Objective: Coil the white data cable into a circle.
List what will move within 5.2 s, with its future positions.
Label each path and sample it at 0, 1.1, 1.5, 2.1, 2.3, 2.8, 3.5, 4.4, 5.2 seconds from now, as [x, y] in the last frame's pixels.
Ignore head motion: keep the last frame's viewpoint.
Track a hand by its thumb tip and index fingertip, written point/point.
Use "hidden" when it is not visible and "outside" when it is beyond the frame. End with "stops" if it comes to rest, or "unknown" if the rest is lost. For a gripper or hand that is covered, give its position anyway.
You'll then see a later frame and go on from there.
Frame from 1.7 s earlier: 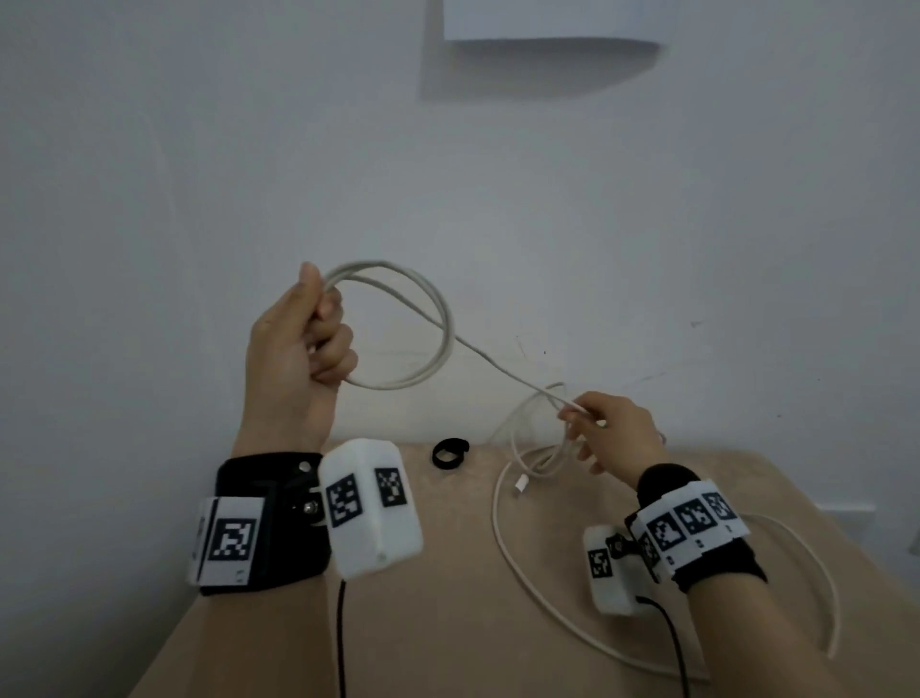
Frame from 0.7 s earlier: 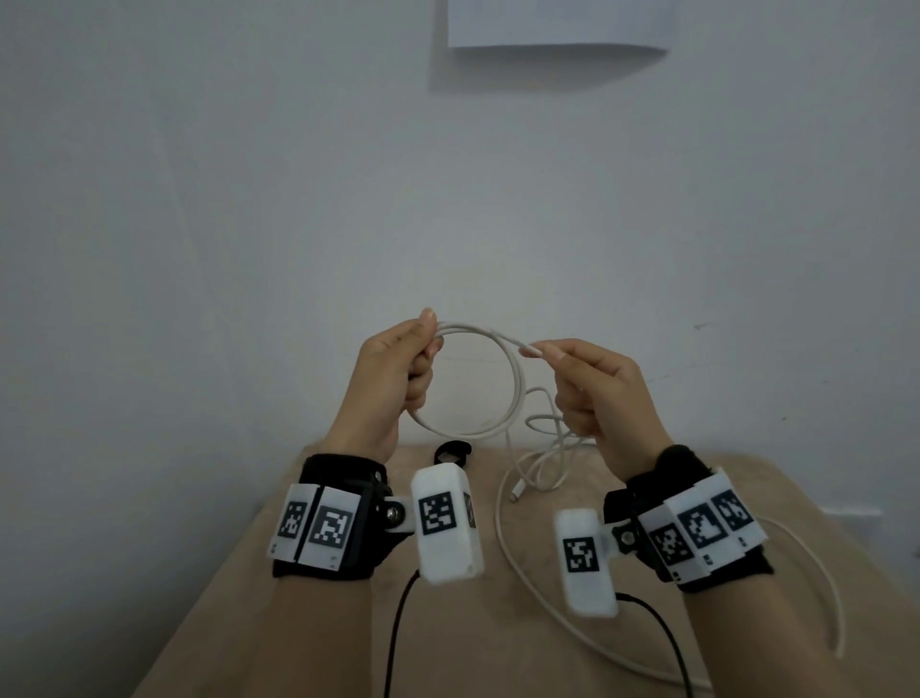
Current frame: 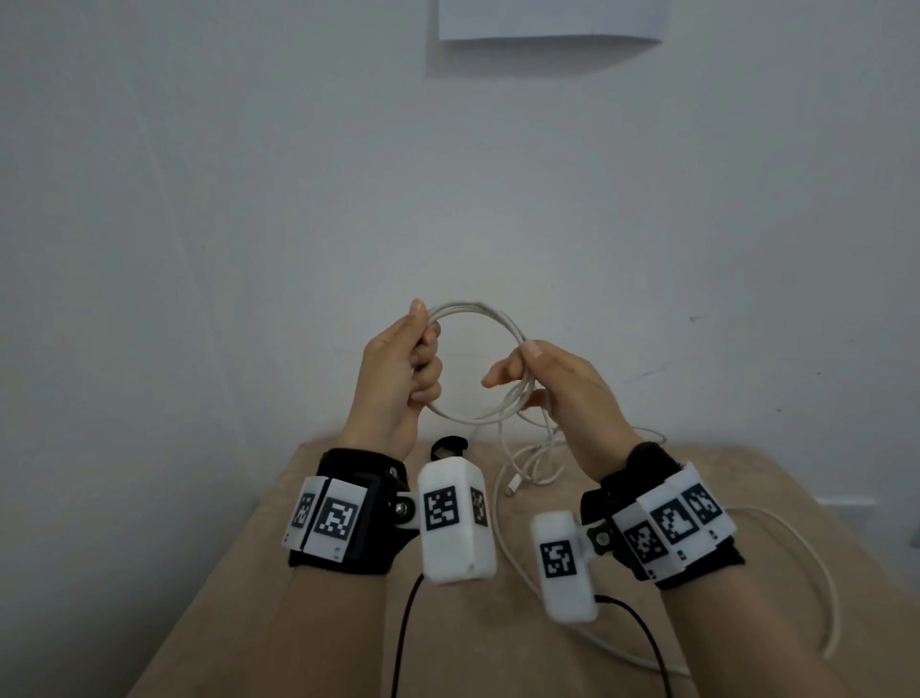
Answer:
white data cable: [525, 368] [516, 353] [499, 441] [499, 393] [510, 383] [516, 406] [529, 448] [487, 403] [464, 400]
left hand: [419, 300]/[430, 343] [455, 350]/[478, 390] [502, 373]/[488, 422] [421, 319]/[412, 365] [420, 311]/[419, 357] [418, 313]/[424, 354] [483, 355]/[477, 422] [420, 328]/[392, 369] [392, 328]/[369, 368]
right hand: [527, 343]/[510, 381] [540, 355]/[535, 385] [496, 393]/[501, 429] [541, 368]/[535, 387] [524, 369]/[510, 382] [510, 365]/[501, 376] [496, 404]/[486, 411] [555, 405]/[550, 410] [623, 373]/[618, 360]

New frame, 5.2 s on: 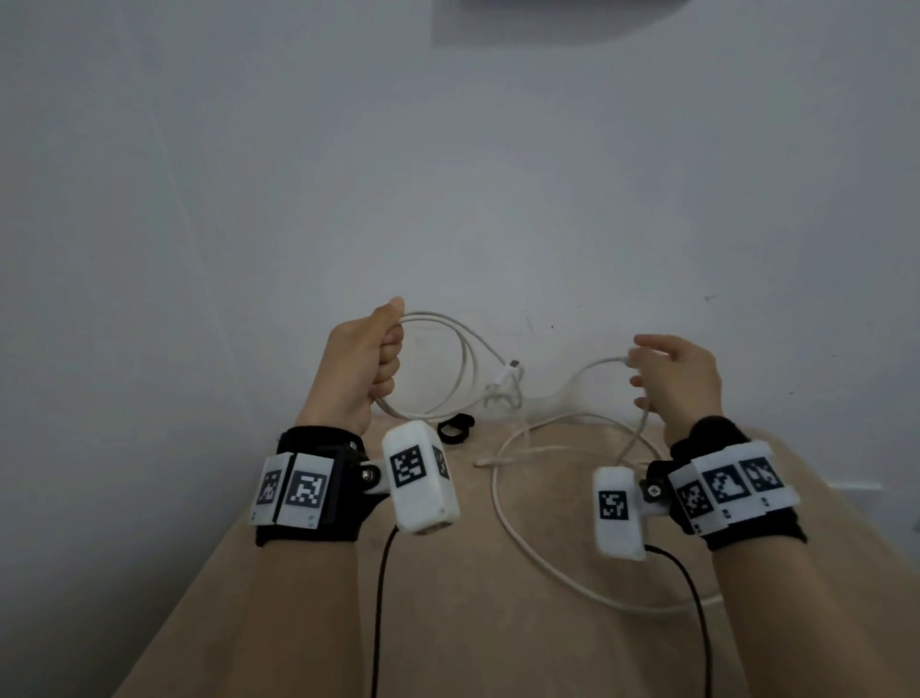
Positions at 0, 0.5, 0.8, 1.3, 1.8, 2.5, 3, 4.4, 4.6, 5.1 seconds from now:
white data cable: [473, 374] [491, 379] [500, 374] [509, 423] [519, 454] [514, 388] [475, 367] [473, 363] [468, 362] [449, 362]
left hand: [401, 299]/[378, 338] [420, 299]/[394, 337] [424, 293]/[396, 335] [456, 300]/[432, 346] [509, 334]/[488, 391] [465, 310]/[444, 357] [392, 287]/[384, 334] [391, 280]/[388, 326] [385, 280]/[384, 328] [367, 284]/[373, 325]
right hand: [636, 350]/[630, 337] [521, 408]/[488, 368] [494, 410]/[502, 342] [514, 351]/[535, 386] [493, 379]/[509, 412] [544, 325]/[520, 345] [572, 360]/[566, 381] [479, 433]/[489, 450] [499, 389]/[497, 404] [542, 405]/[537, 417]

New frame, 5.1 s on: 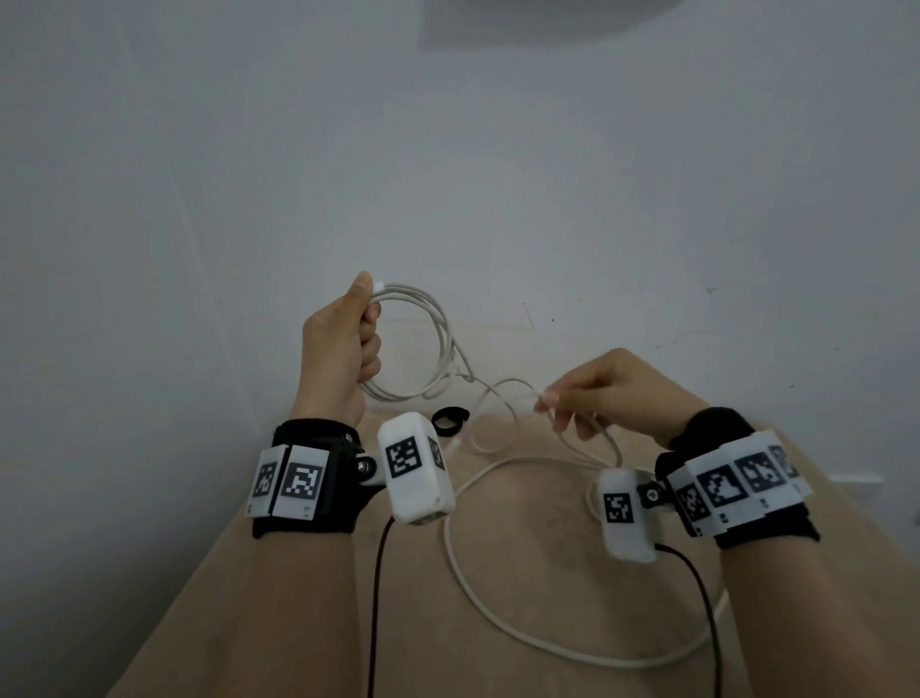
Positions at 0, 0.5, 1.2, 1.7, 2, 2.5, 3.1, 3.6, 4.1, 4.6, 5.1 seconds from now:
white data cable: [448, 354] [493, 350] [446, 326] [485, 348] [503, 343] [522, 355] [537, 395] [538, 414] [508, 373] [524, 371] [510, 383]
left hand: [366, 276]/[372, 317] [389, 262]/[389, 313] [330, 257]/[337, 306] [395, 267]/[396, 317] [406, 264]/[407, 311] [428, 265]/[427, 313] [441, 326]/[461, 357] [498, 330]/[474, 371] [435, 291]/[417, 336] [450, 291]/[429, 337] [464, 323]/[436, 359]
right hand: [543, 397]/[538, 410] [508, 380]/[504, 389] [608, 403]/[612, 420] [525, 370]/[507, 349] [475, 361]/[478, 335] [527, 337]/[515, 310] [522, 346]/[508, 365] [496, 364]/[496, 382] [541, 405]/[524, 383] [526, 387]/[526, 401] [540, 366]/[555, 354]

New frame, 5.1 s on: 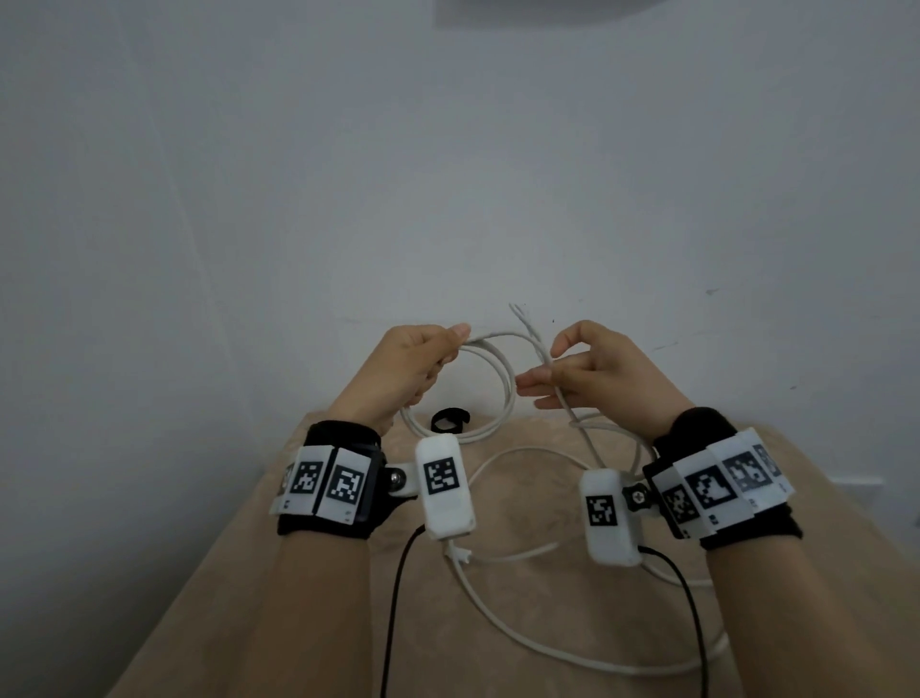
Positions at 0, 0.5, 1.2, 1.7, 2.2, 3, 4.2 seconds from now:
white data cable: [510, 386] [495, 380] [439, 352] [481, 360] [496, 363] [529, 403] [535, 430]
left hand: [465, 325]/[436, 362] [458, 321]/[428, 354] [392, 324]/[375, 363] [404, 282]/[380, 329] [425, 291]/[409, 335] [454, 290]/[450, 332] [501, 318]/[482, 366]
right hand: [541, 368]/[555, 357] [535, 360]/[551, 359] [581, 334]/[589, 344] [588, 352]/[570, 337] [515, 341]/[501, 344] [549, 314]/[524, 332] [522, 329]/[501, 355]

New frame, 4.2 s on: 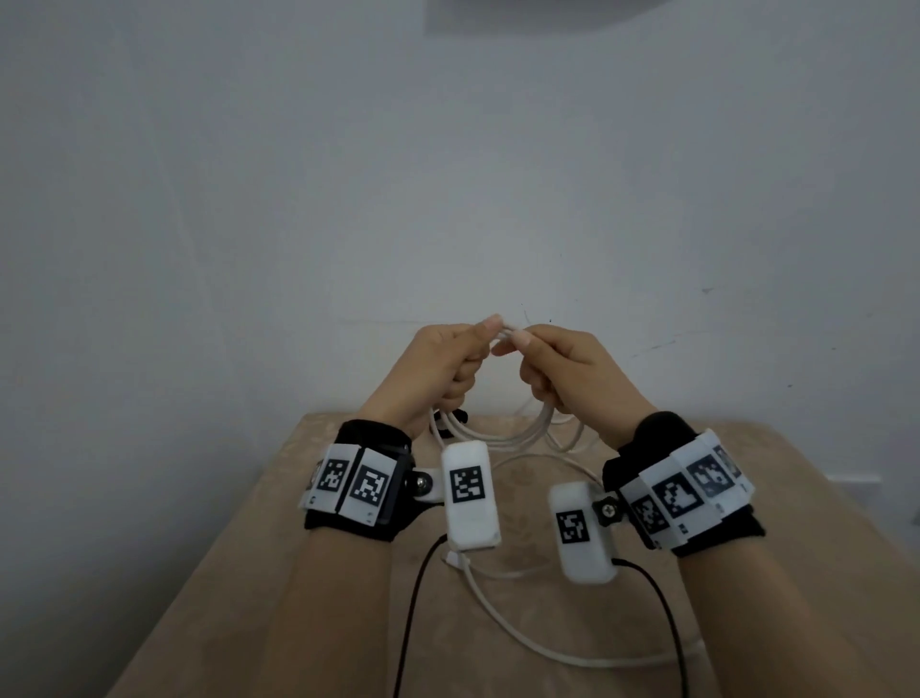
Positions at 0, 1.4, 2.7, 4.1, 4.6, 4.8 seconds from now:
white data cable: [532, 429] [526, 424] [486, 344] [527, 340] [534, 342] [531, 347]
left hand: [497, 317]/[478, 365] [470, 301]/[449, 353] [388, 280]/[386, 327] [430, 283]/[430, 331] [433, 286]/[430, 334] [436, 293]/[430, 339]
right hand: [518, 329]/[497, 354] [531, 326]/[511, 355] [517, 337]/[519, 352] [484, 355]/[480, 377] [501, 360]/[496, 382] [516, 360]/[502, 383]

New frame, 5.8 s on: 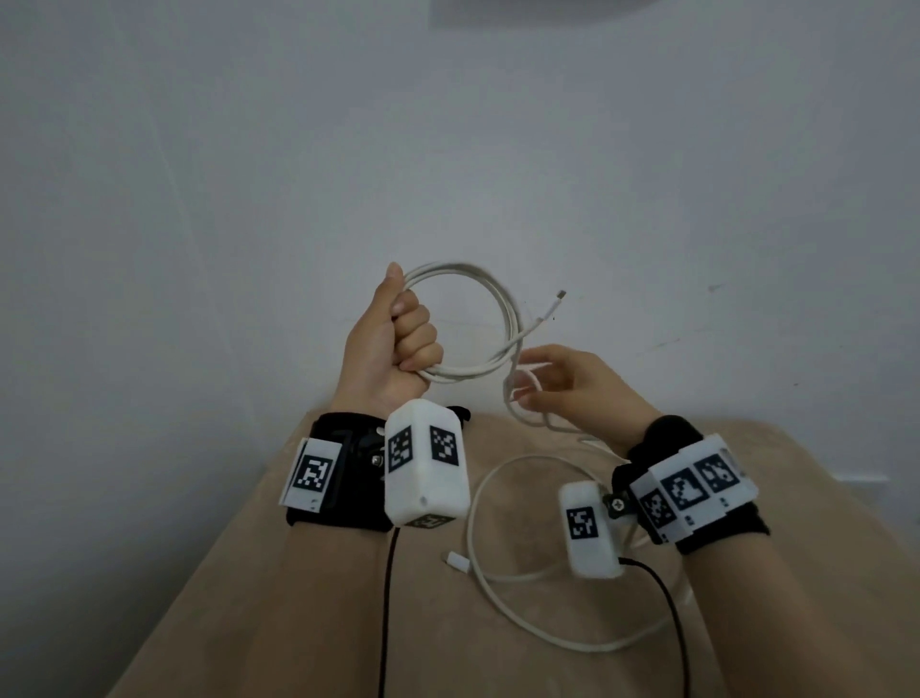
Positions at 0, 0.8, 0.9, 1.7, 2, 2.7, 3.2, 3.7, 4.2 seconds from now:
white data cable: [515, 343] [494, 341] [502, 341] [539, 356] [552, 380] [538, 427] [559, 456] [520, 397] [506, 379]
left hand: [396, 265]/[392, 316] [379, 264]/[376, 313] [387, 265]/[384, 314] [434, 270]/[434, 322] [453, 305]/[458, 353] [508, 342]/[479, 375] [513, 388]/[505, 417] [461, 321]/[443, 361] [426, 303]/[416, 349]
right hand: [522, 398]/[510, 368] [564, 362]/[543, 347] [522, 382]/[502, 351] [553, 317]/[528, 329] [548, 331]/[532, 353] [500, 380]/[510, 403] [499, 395]/[516, 426] [554, 334]/[548, 355] [560, 365]/[554, 365]

